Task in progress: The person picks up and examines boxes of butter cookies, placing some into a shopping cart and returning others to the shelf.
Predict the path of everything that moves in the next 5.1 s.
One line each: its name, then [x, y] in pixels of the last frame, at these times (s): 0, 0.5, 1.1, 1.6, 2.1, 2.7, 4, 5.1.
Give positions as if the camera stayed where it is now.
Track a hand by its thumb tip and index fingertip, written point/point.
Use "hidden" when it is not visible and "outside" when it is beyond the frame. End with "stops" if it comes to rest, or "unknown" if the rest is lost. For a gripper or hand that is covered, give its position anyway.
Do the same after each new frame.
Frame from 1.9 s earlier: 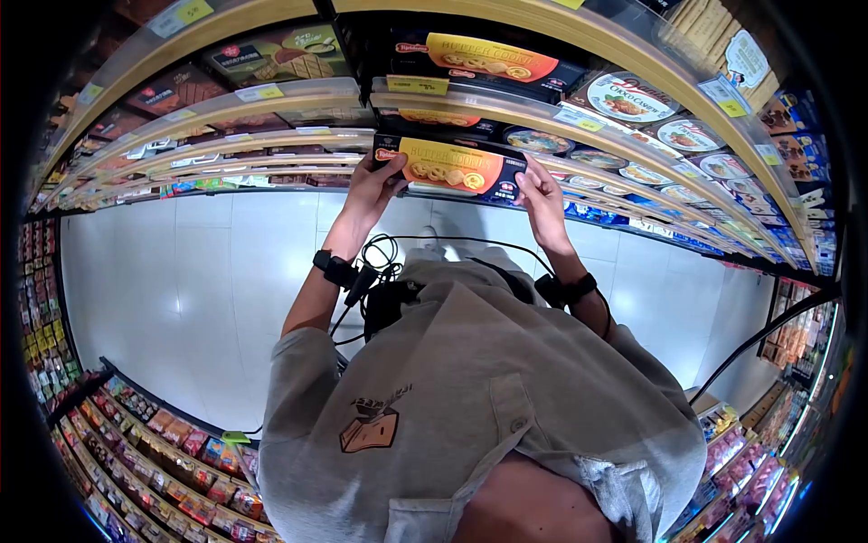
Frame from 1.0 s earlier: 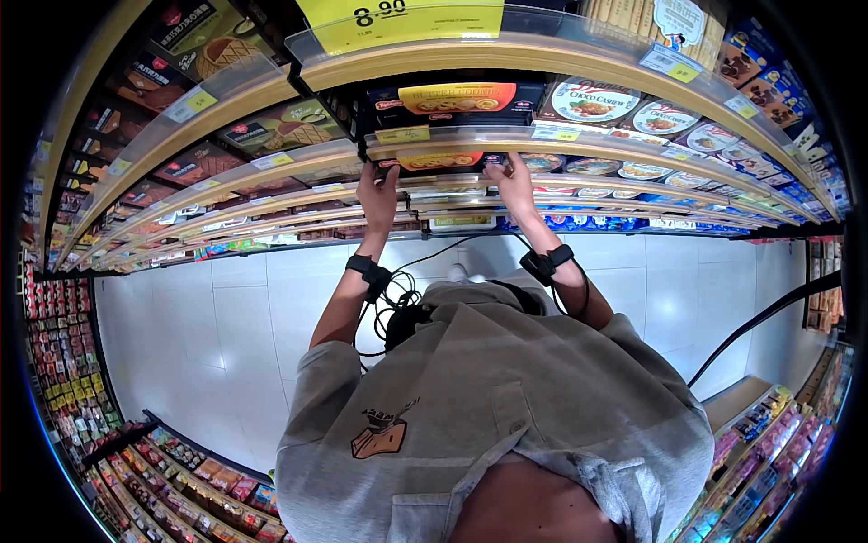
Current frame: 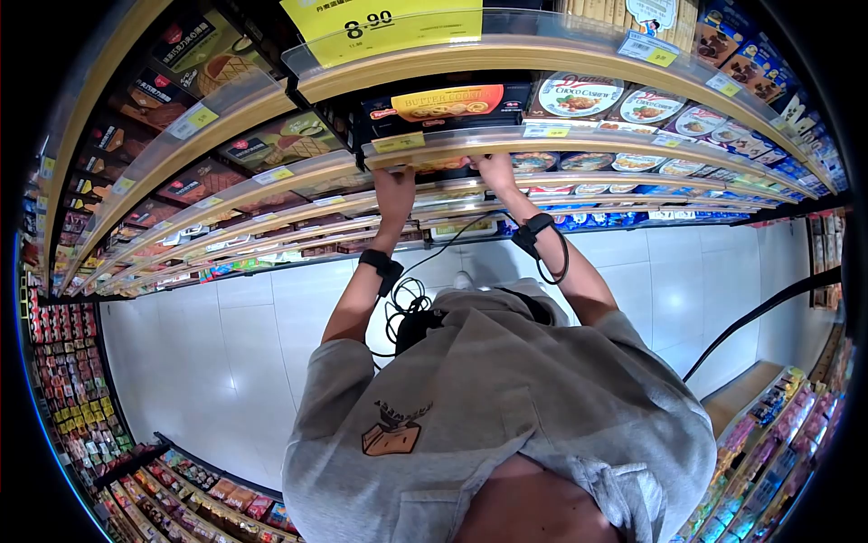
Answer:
dark butter cookie box with orange label: hidden hidden hidden [416, 483] [416, 483] [416, 483] [421, 481] [406, 503]
dark butter cookie box with orange label: hidden hidden hidden [426, 483] [426, 483] [425, 481] [433, 479] [418, 515]
left hand: [409, 164]/[391, 152] [413, 177]/[385, 155] [373, 389]/[347, 377] [444, 503]/[446, 496] [426, 465]/[436, 471] [406, 470]/[434, 483] [415, 473]/[442, 473] [424, 511]/[422, 513]
right hand: [468, 148]/[466, 147] [459, 150]/[466, 143] [474, 247]/[469, 246] [446, 394]/[446, 395] [409, 480]/[418, 473] [408, 464]/[417, 453] [427, 454]/[435, 448] [450, 418]/[456, 414]

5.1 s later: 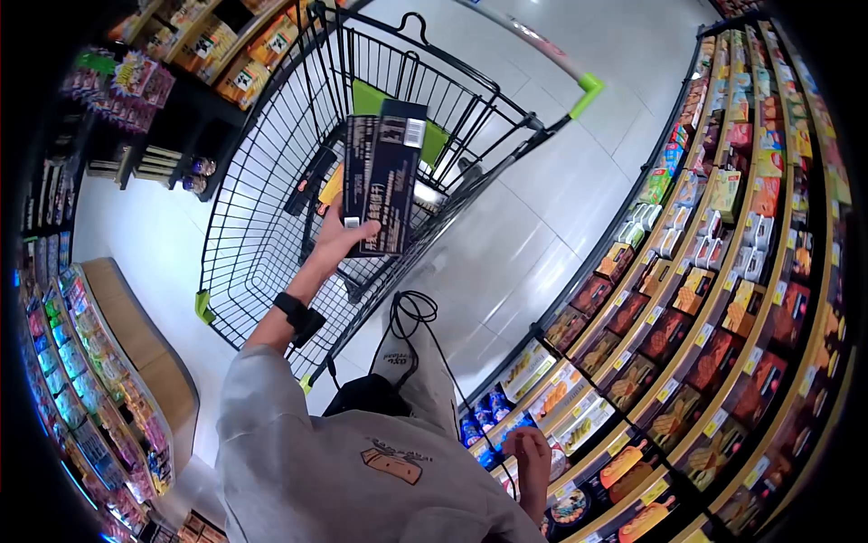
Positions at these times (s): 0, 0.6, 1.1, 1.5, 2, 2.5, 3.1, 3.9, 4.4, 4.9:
dark butter cookie box with orange label: [396, 176] [530, 525] [607, 517] [638, 500] [614, 508] outside [613, 509] [611, 541] outside outside
dark butter cookie box with orange label: [359, 174] [551, 498] [610, 471] [652, 466] [642, 490] [626, 525] [610, 506] [611, 537] outside outside
left hand: [379, 222]/[364, 191] [514, 532]/[549, 499] [590, 496]/[606, 485] [625, 493]/[643, 485] [623, 506]/[638, 495] [615, 525]/[647, 523] [603, 498]/[620, 516] [619, 523]/[642, 539] [643, 531]/[660, 530] [652, 532]/[681, 534]
right hand: [526, 428]/[517, 423] outside/[586, 533] outside/[586, 538] [599, 536]/[612, 521] [613, 516]/[617, 498] outside/[603, 535] [595, 534]/[593, 536] outside outside outside

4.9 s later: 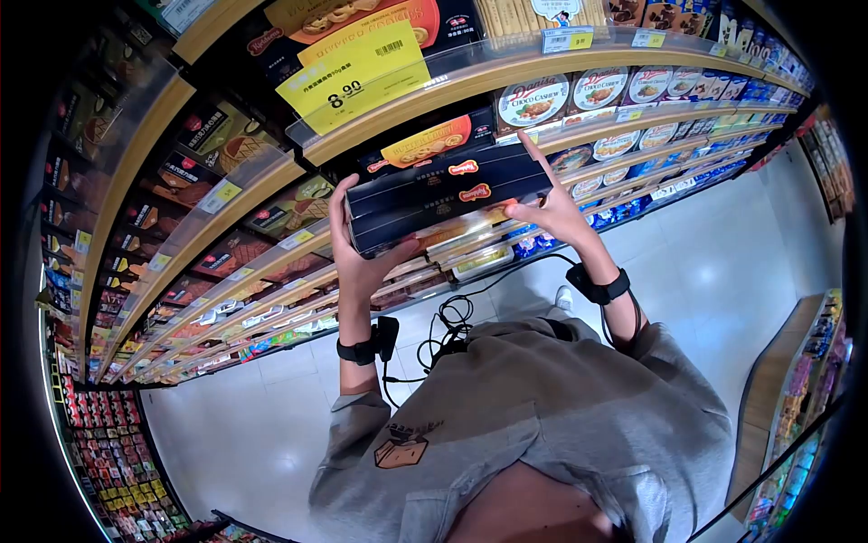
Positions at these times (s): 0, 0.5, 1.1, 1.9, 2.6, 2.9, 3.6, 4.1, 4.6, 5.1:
dark butter cookie box with orange label: [445, 178] [439, 167] [417, 132] hidden hidden hidden hidden hidden hidden hidden
dark butter cookie box with orange label: [453, 208] [445, 199] [421, 156] [410, 138] [407, 128] [413, 127] [417, 123] [420, 119] [424, 115] [404, 107]
left hand: [421, 240]/[363, 174] [412, 223]/[361, 173] [375, 165]/[340, 150] [361, 144]/[339, 143] [377, 139]/[341, 128] [384, 139]/[350, 128] [398, 120]/[357, 115] [395, 123]/[352, 127] [449, 110]/[394, 126] [427, 106]/[378, 126]
right hand: [510, 198]/[525, 130] [493, 197]/[508, 129] [464, 144]/[492, 92] [446, 111]/[463, 93] [458, 112]/[465, 104] [464, 143]/[489, 102] [628, 257]/[630, 238] [655, 259]/[654, 242] [678, 257]/[673, 247] [683, 263]/[672, 258]

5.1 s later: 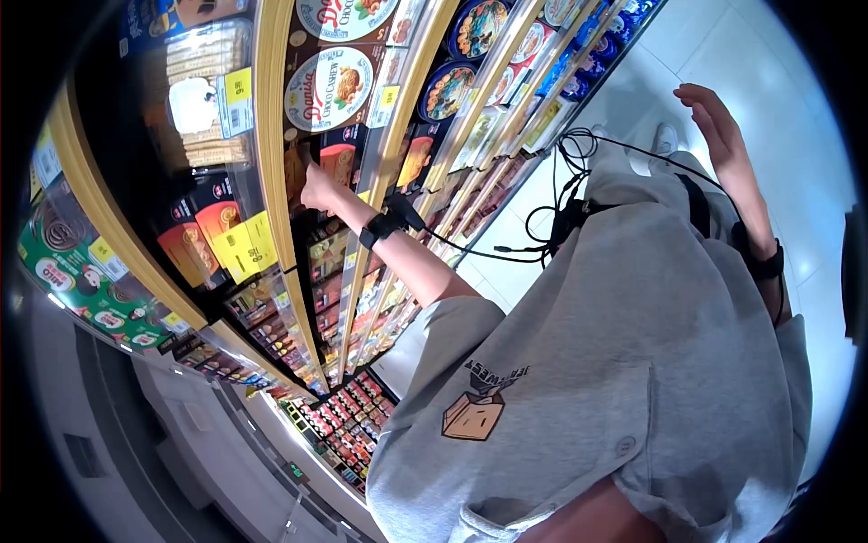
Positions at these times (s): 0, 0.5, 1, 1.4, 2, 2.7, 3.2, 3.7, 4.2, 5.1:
left hand: [309, 152]/[305, 189] [314, 152]/[310, 160] [313, 139]/[316, 167] [307, 144]/[306, 157] unknown
right hand: [697, 102]/[681, 92] [684, 88]/[671, 79] [675, 87]/[664, 78] [679, 89]/[670, 79] [663, 79]/[657, 68] [641, 64]/[644, 47] [620, 55]/[626, 43] [611, 43]/[616, 33] [628, 51]/[635, 44] [655, 76]/[638, 66]

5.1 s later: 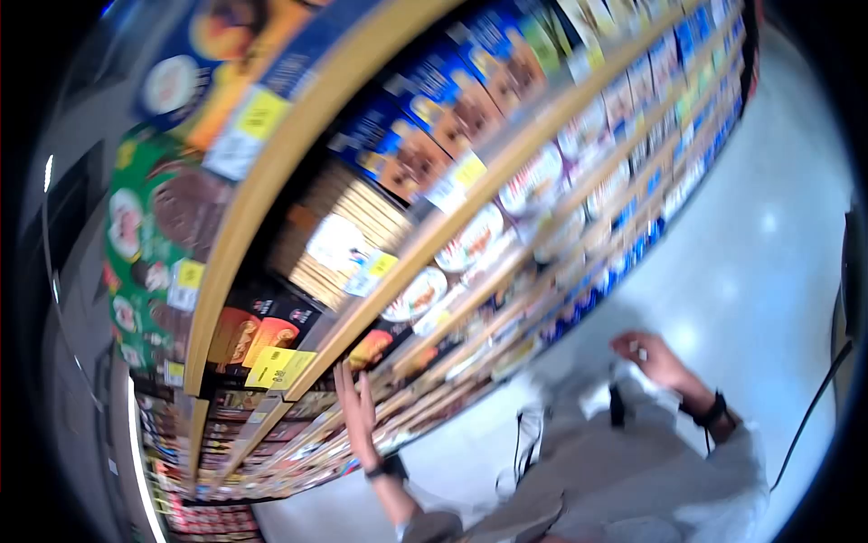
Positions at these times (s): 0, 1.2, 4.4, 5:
left hand: [363, 374]/[347, 360] [473, 487]/[470, 480] unknown
right hand: [624, 350]/[616, 343] [324, 355]/[325, 335] [554, 355]/[550, 347] [573, 374]/[569, 364]

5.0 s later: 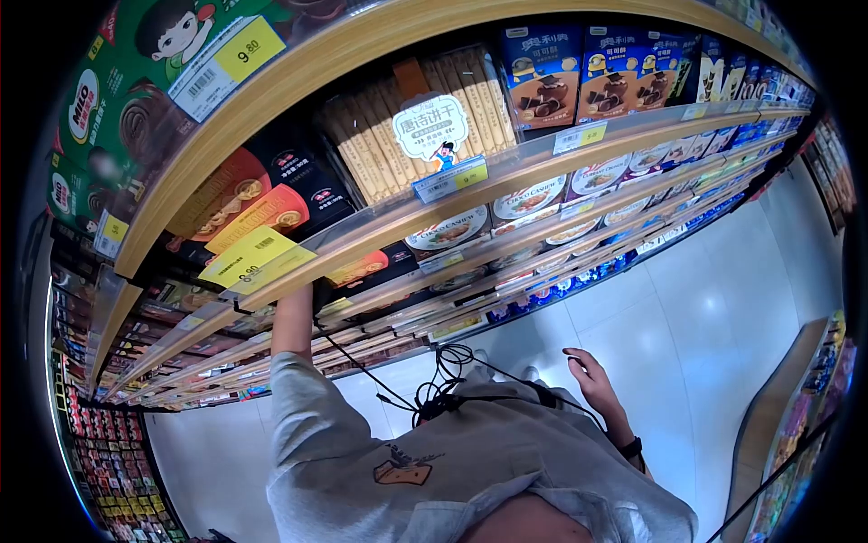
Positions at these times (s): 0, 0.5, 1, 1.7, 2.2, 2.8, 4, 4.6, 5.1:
dark butter cookie box with orange label: hidden hidden outside outside outside outside [466, 540] [480, 520] [526, 462]
dark butter cookie box with orange label: hidden hidden [473, 528] [473, 528] [473, 528] [473, 528] [472, 526] outside [485, 472]
right hand: [572, 359]/[565, 349] [566, 365]/[557, 359] [520, 448]/[519, 446] [497, 519]/[502, 512] [479, 530]/[485, 522] outside/[457, 542] outside/[477, 531] [488, 526]/[478, 512] [547, 475]/[522, 453]

